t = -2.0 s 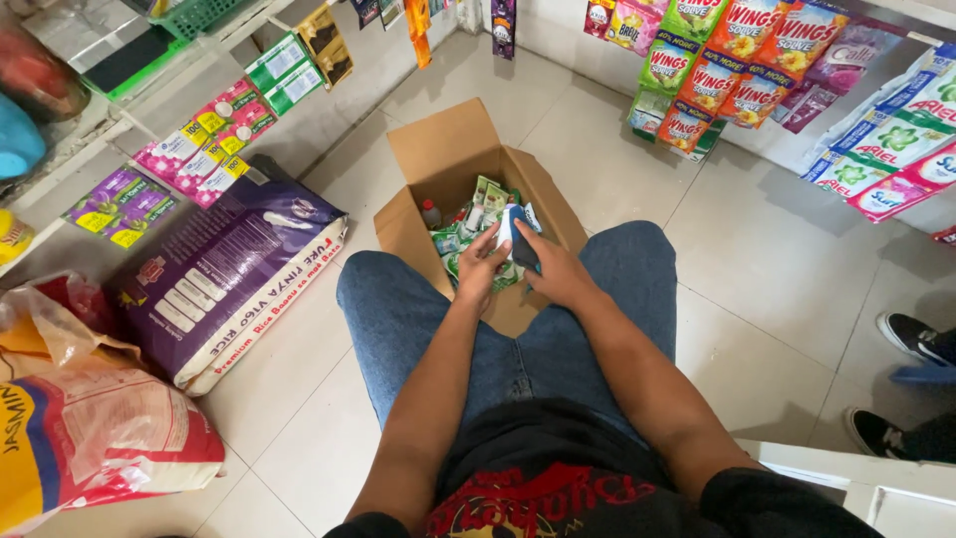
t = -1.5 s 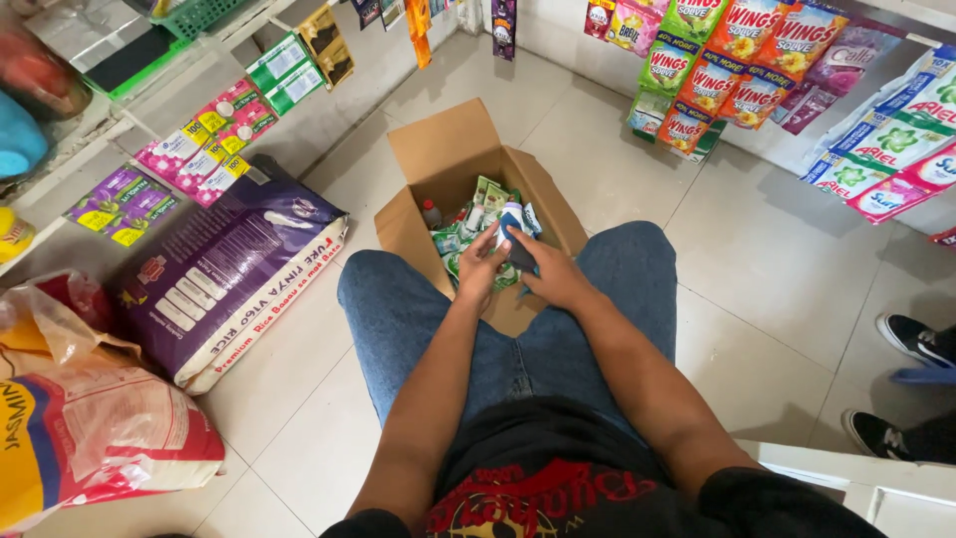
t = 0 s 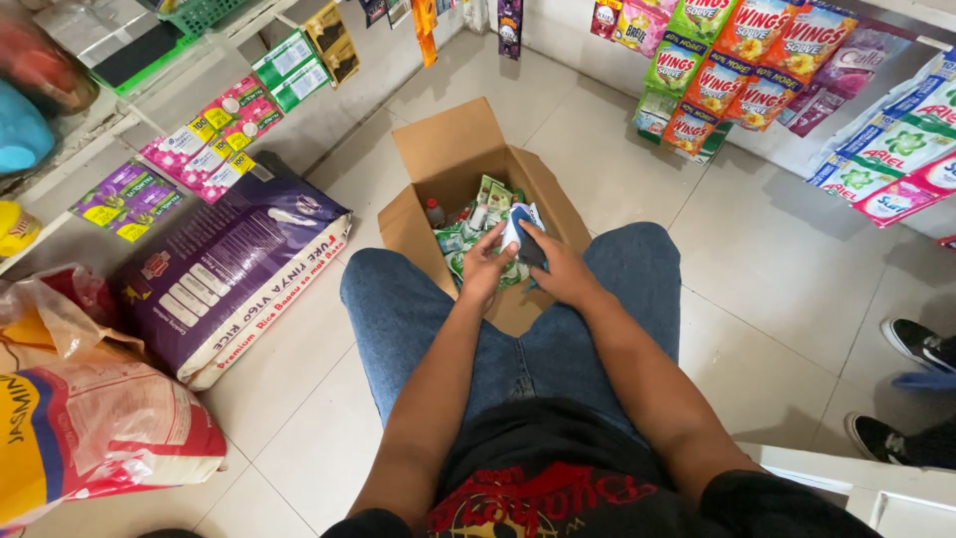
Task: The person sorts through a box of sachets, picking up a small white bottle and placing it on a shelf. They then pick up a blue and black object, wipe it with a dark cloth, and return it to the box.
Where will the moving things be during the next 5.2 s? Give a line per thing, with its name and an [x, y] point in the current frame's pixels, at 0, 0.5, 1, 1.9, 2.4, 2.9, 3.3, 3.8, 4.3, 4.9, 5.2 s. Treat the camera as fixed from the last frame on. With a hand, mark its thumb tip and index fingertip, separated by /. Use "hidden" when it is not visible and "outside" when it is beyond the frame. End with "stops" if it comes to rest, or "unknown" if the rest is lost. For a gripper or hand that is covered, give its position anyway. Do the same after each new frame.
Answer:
blue and dark grey cloth: [529, 242] [521, 252] [526, 245] [511, 237] [516, 228] [507, 236] [521, 231] [519, 236] [518, 241] [513, 244] [516, 251]
left hand: [516, 244]/[504, 222] [513, 243]/[503, 223] [514, 243]/[503, 223] [512, 245]/[504, 227] [513, 245]/[505, 226] [513, 245]/[504, 228] [515, 245]/[510, 225] [512, 245]/[510, 230] [496, 240]/[506, 230] [499, 245]/[509, 248] [500, 247]/[513, 249]
right hand: [531, 271]/[518, 220] [526, 272]/[511, 230] [529, 270]/[517, 228] [531, 263]/[511, 227] [537, 261]/[518, 219] [532, 262]/[509, 230] [534, 259]/[514, 224] [538, 263]/[516, 222] [535, 268]/[518, 224] [536, 267]/[507, 228] [527, 274]/[503, 233]

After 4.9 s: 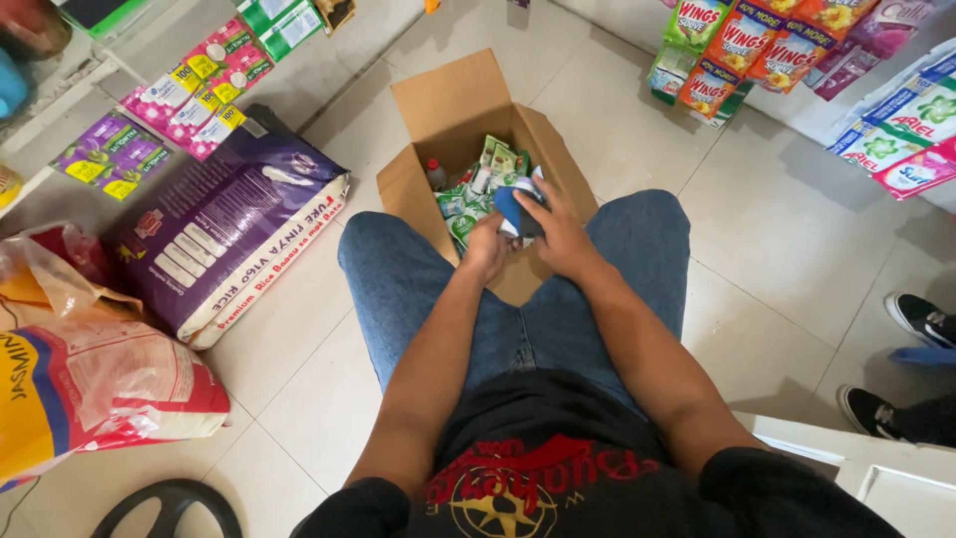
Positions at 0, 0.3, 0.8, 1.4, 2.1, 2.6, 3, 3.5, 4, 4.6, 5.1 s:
small white bottle: [514, 217] [516, 216] [509, 230] [515, 197] [526, 228] [522, 226] [513, 220] [525, 211] [520, 225] [521, 215] [521, 207]
blue and dark grey cloth: [517, 211] [519, 219] [523, 227] [531, 195] [545, 224] [539, 222] [529, 217] [521, 243] [529, 229] [517, 230] [511, 229]
left hand: [502, 211]/[512, 214] [503, 213]/[516, 216] [456, 201]/[409, 154] [326, 315]/[224, 294] [88, 304]/outside [394, 245]/[331, 216] [512, 224]/[490, 203] [502, 221]/[515, 217] [507, 223]/[521, 224] [501, 233]/[509, 225] [501, 228]/[504, 212]
right hand: [540, 235]/[512, 194] [531, 243]/[507, 199] [519, 248]/[511, 206] [522, 211]/[525, 170] [532, 236]/[531, 195] [528, 238]/[529, 198] [528, 242]/[522, 201] [518, 262]/[513, 226] [520, 250]/[521, 210] [518, 266]/[515, 221] [516, 268]/[508, 223]

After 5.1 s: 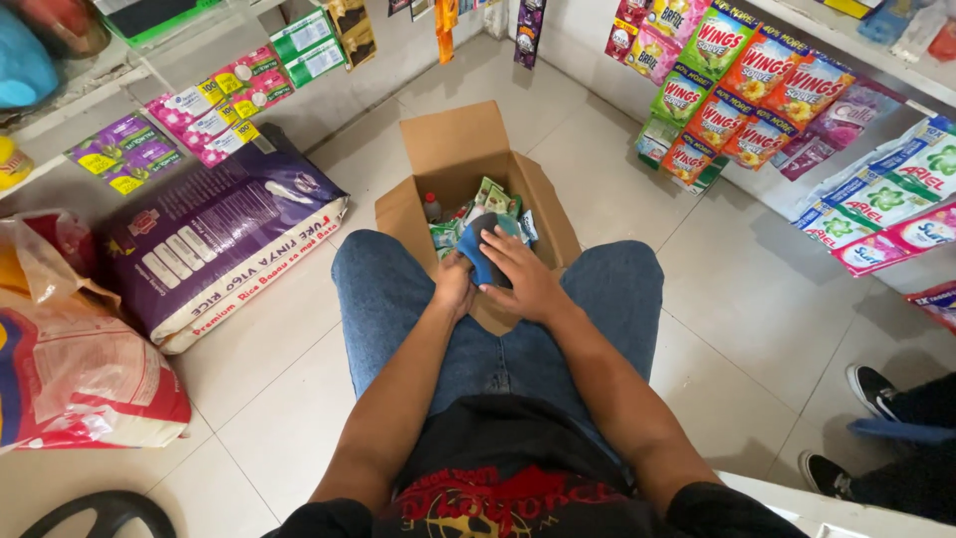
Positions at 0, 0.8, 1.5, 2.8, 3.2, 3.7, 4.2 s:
right hand: [484, 286]/[480, 244] [491, 278]/[489, 246] [482, 275]/[494, 227] [498, 271]/[496, 236] [503, 275]/[486, 246] [502, 273]/[494, 235] [500, 276]/[495, 235]

